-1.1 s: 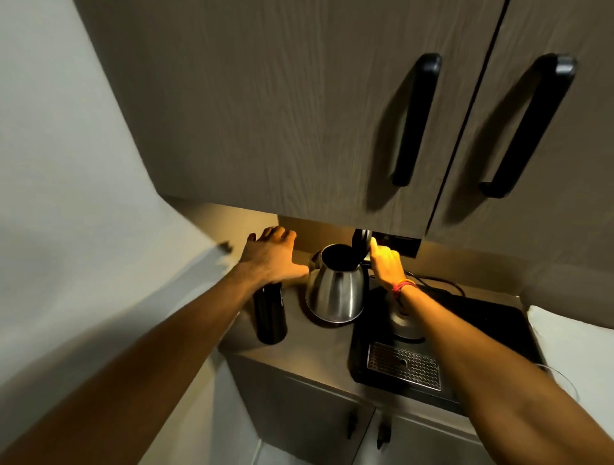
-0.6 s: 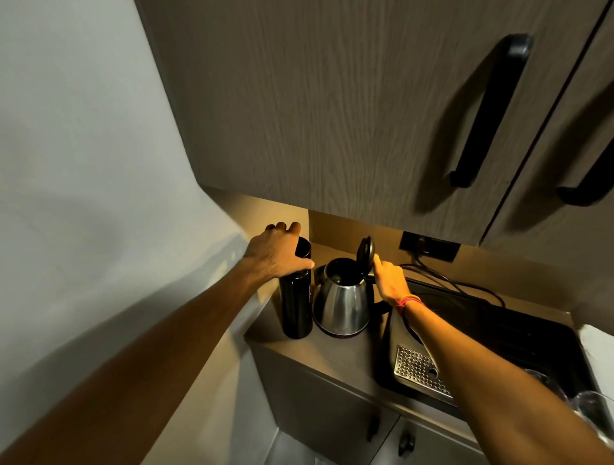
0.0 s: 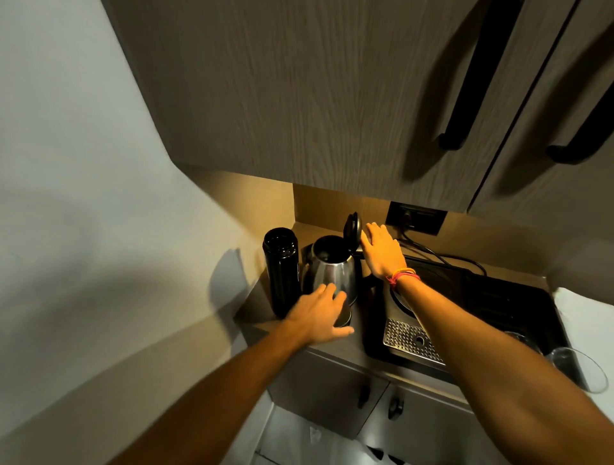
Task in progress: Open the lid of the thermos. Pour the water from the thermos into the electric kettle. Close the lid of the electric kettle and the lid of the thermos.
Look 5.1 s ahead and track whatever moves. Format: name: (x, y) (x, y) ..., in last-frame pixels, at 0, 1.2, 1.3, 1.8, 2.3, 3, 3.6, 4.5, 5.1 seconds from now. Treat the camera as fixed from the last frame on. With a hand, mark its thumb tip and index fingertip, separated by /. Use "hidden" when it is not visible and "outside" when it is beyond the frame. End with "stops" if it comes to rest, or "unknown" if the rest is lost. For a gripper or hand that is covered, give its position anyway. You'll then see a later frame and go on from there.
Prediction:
round black thermos lid: (341, 315) (342, 329) stops
left hand: (351, 327)/(337, 298) (304, 271)/(277, 244) (304, 271)/(280, 245) (310, 280)/(287, 254) (312, 274)/(289, 244) (305, 273)/(288, 243) (306, 271)/(290, 242) (299, 267)/(275, 239) (302, 308)/(264, 293)
right hand: (361, 240)/(365, 231) (357, 252)/(357, 230) (358, 247)/(359, 230) (359, 245)/(361, 232) (357, 248)/(358, 233) (357, 245)/(359, 236) (356, 248)/(359, 233) (321, 242)/(327, 225) (319, 246)/(326, 229)

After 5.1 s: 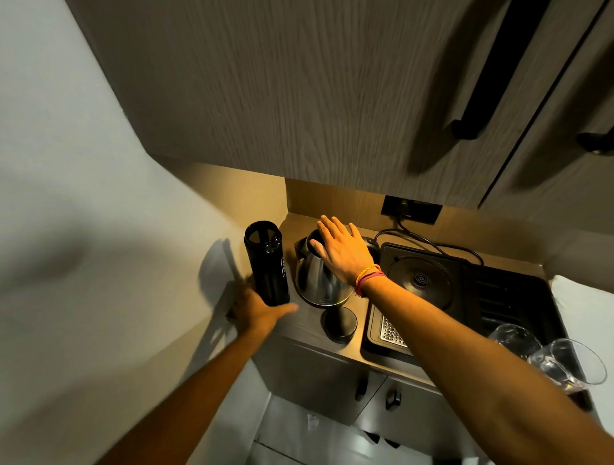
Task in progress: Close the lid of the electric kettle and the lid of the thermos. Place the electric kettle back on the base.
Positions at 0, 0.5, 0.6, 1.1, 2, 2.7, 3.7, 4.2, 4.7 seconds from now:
stainless steel electric kettle: (320, 272) (325, 270) (325, 270) (325, 270) (330, 271) (395, 252) (442, 268) stops
round black thermos lid: (339, 323) (342, 322) (342, 322) (280, 218) (261, 226) stops
left hand: (298, 304)/(258, 289) (355, 343)/(346, 309) (355, 341)/(349, 310) (297, 231)/(275, 201) (340, 279)/(324, 225) (412, 261)/(389, 212) (456, 279)/(446, 215) (458, 278)/(441, 211) (460, 276)/(447, 217)
right hand: (314, 240)/(322, 222) (343, 261)/(353, 233) (344, 261)/(354, 233) (325, 247)/(333, 220) (355, 264)/(351, 232) (435, 236)/(427, 225) (490, 267)/(502, 222) (483, 265)/(513, 240) (497, 273)/(511, 244)

